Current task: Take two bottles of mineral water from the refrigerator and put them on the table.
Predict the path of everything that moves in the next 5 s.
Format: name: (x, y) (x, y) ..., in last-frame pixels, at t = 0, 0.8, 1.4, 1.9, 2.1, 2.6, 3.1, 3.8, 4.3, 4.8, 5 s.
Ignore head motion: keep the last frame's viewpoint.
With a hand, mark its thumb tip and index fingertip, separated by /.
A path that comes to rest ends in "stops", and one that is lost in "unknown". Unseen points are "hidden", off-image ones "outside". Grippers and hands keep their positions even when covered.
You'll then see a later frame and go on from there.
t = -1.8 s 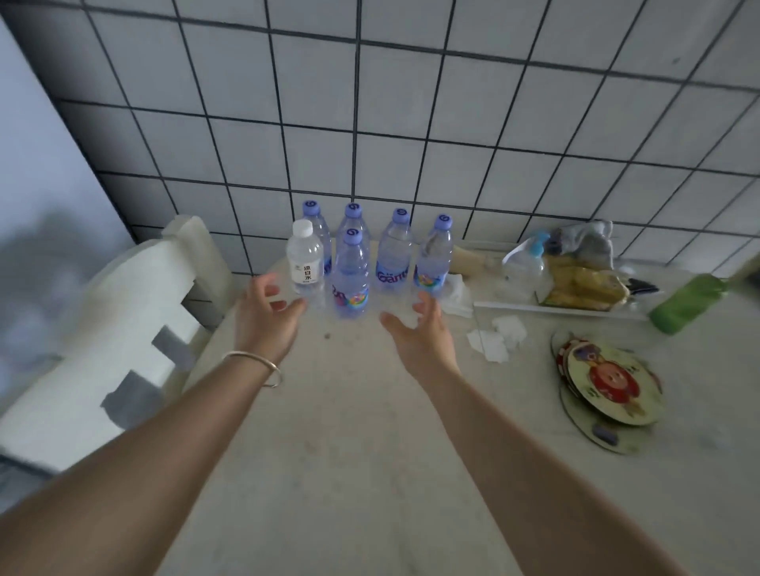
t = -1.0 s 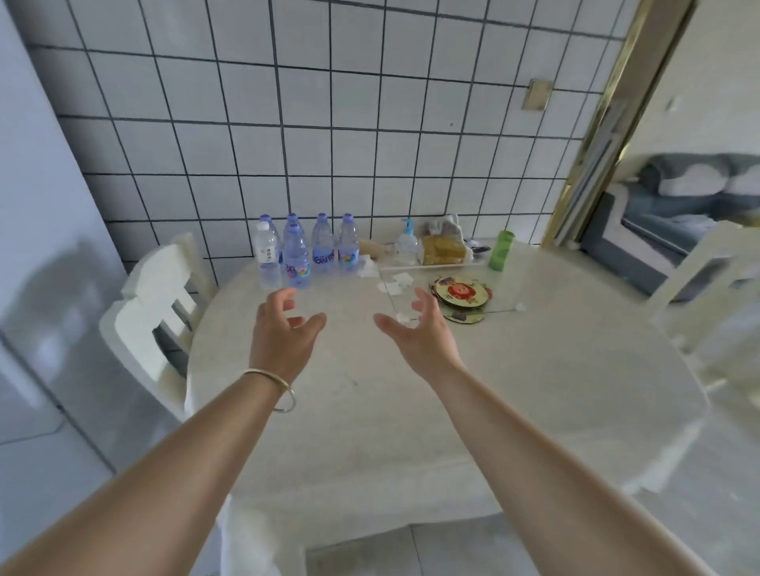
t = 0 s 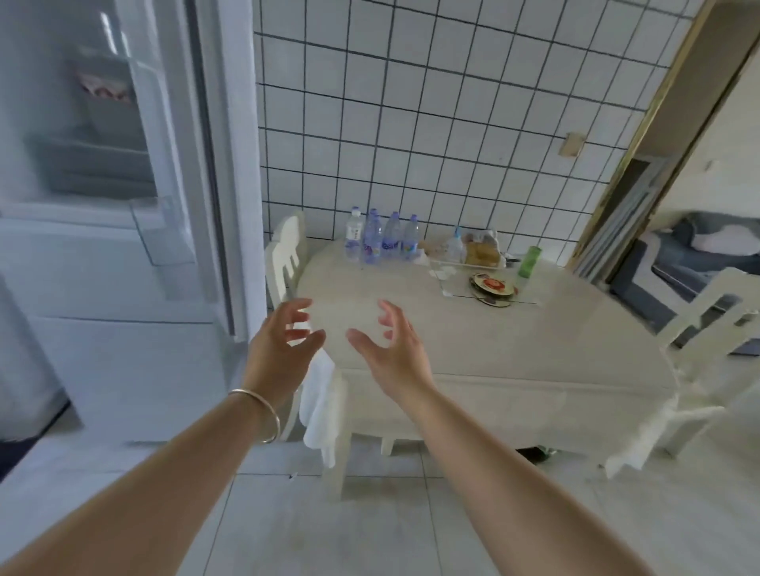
clear water bottle with red-white label and white cap: (94, 95) (94, 95) (94, 95) (94, 95) (94, 95) (104, 86) (94, 91) (81, 90) (49, 108) (40, 120) (42, 128)
clear water bottle with red-white label and white cap: (118, 97) (118, 97) (118, 97) (118, 97) (118, 97) (129, 90) (123, 99) (118, 98) (89, 118) (82, 138) (88, 153)
left hand: (320, 329)/(313, 302) outside (3, 119)/outside (74, 102)/(68, 90) (94, 95)/(88, 87) (109, 80)/(101, 79) (98, 81)/(99, 84) (86, 80)/(81, 78) (37, 90)/(63, 101) (27, 97)/(65, 111) (22, 99)/(74, 116)
right hand: (347, 328)/(374, 297) outside/(31, 178) (40, 118)/(64, 118) (93, 105)/(111, 104) (103, 92)/(117, 89) (105, 65)/(124, 56) (91, 72)/(114, 67) (85, 91)/(100, 76) (42, 103)/(73, 100) (38, 118)/(66, 112) (46, 138)/(66, 125)

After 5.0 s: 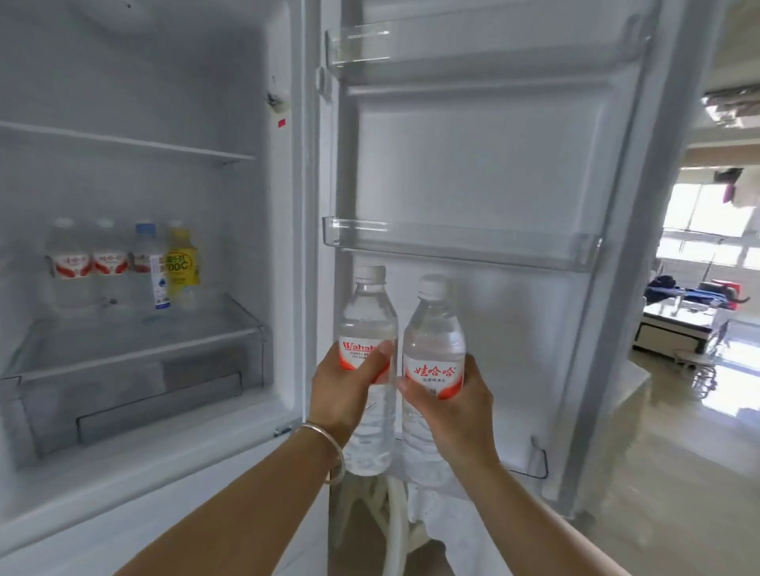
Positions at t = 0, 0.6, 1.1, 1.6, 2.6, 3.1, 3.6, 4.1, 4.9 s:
clear water bottle with red-white label and white cap: (366, 371) (741, 405) (649, 351) (558, 336) (430, 326) (418, 334) stops
clear water bottle with red-white label and white cap: (432, 380) outside (721, 363) (596, 328) (446, 325) (432, 330) stops
left hand: (389, 343)/(383, 339) outside/(752, 387) (667, 332)/(656, 344) (566, 318)/(554, 330) (442, 321)/(426, 326) (427, 331)/(412, 332) (427, 332)/(415, 328) (446, 329)/(430, 329) (565, 336)/(545, 331)
right hand: (393, 382)/(428, 356) outside (707, 349)/(707, 353) (587, 322)/(590, 323) (442, 325)/(446, 322) (428, 331)/(432, 327) (427, 335)/(431, 329) (455, 325)/(454, 322) (577, 329)/(565, 322)

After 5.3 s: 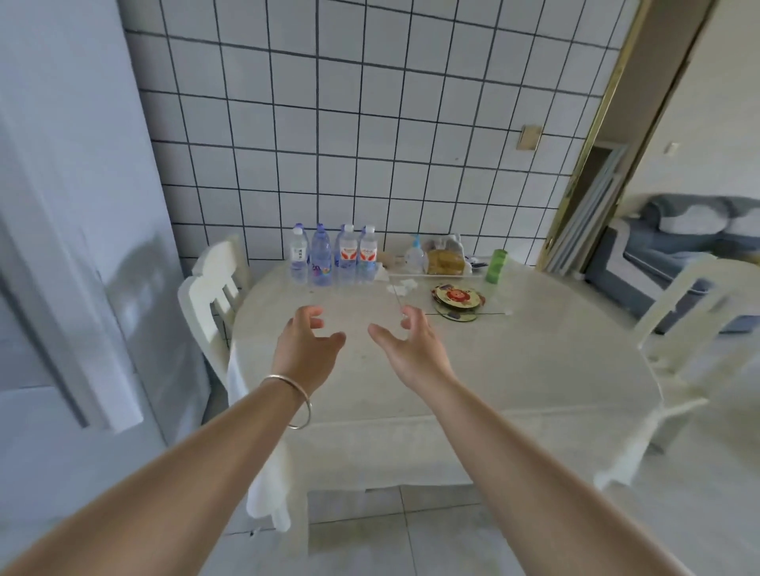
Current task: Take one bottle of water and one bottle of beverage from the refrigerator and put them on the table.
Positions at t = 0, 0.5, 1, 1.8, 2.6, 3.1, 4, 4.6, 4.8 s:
blue-capped water bottle with white label: hidden hidden (21, 119) (21, 119) (21, 119) (21, 119) outside outside outside
yellow-labelled drink bottle: hidden hidden (32, 117) (32, 117) (32, 117) (32, 117) (15, 110) outside outside
left hand: (342, 331)/(322, 307) (229, 412)/(207, 370) outside outside outside (19, 130)/(16, 129) outside outside outside
right hand: (370, 322)/(398, 303) (259, 418)/(298, 370) outside outside outside (36, 134)/(76, 129) (3, 119)/(22, 110) outside outside

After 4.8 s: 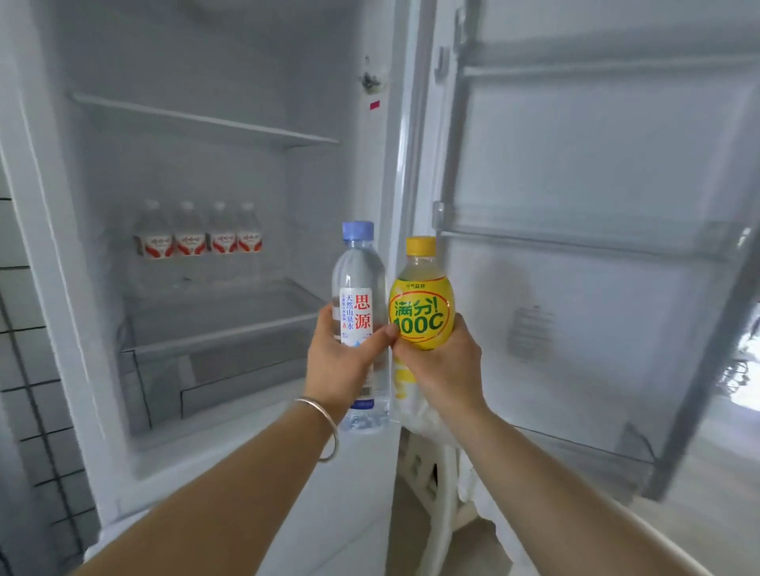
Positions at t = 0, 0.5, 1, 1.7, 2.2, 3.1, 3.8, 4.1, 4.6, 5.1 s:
blue-capped water bottle with white label: (359, 325) outside outside (720, 323) (580, 317) (444, 335) (446, 337) (446, 340) stops
yellow-labelled drink bottle: (420, 330) outside outside outside (602, 308) (464, 332) (458, 339) stops
left hand: (397, 329)/(362, 311) outside outside (746, 323)/(711, 316) (592, 314)/(573, 315) (454, 336)/(438, 336) (456, 340)/(444, 335) (461, 345)/(438, 342) (514, 338)/(494, 336) (615, 344)/(592, 339)
right hand: (387, 331)/(419, 319) outside outside (744, 321)/(749, 322) (595, 307)/(595, 307) (463, 339)/(462, 333) (457, 347)/(456, 339) (468, 345)/(464, 339) (529, 334)/(521, 323) (630, 338)/(613, 328)

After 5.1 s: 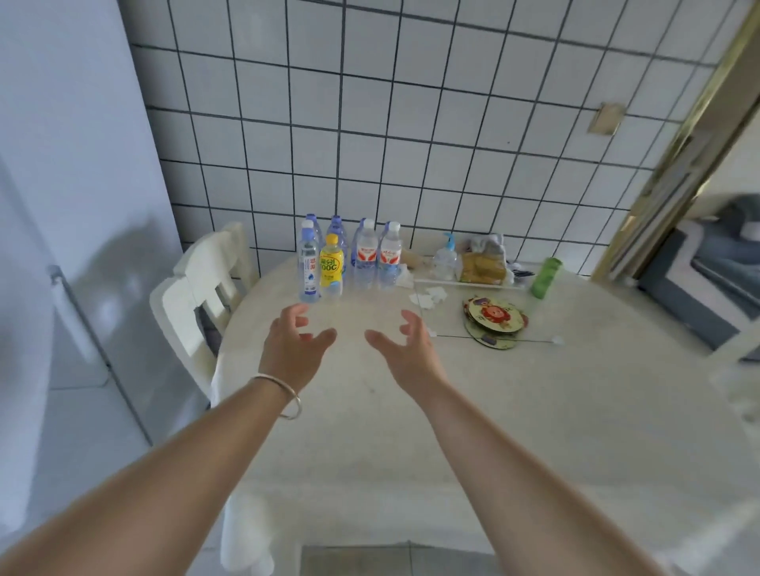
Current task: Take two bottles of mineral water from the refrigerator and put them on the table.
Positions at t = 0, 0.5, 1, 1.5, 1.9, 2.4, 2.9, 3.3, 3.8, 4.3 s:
left hand: (333, 327)/(306, 305) (249, 505)/(241, 439) outside unknown
right hand: (366, 330)/(401, 310) (276, 532)/(367, 450) outside unknown

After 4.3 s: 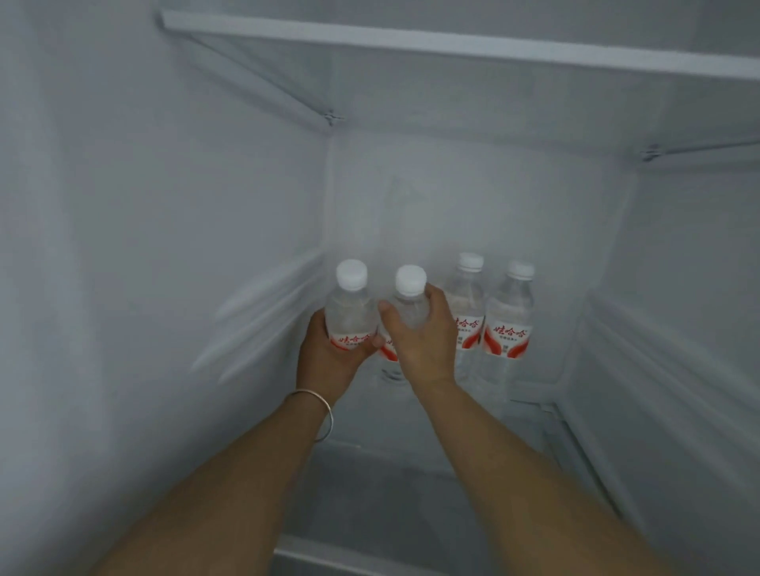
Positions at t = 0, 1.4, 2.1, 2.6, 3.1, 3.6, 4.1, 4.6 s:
clear water bottle with red-white label and white cap: (349, 333) hidden hidden hidden hidden hidden outside outside
clear water bottle with red-white label and white cap: (404, 335) hidden hidden hidden hidden hidden outside outside

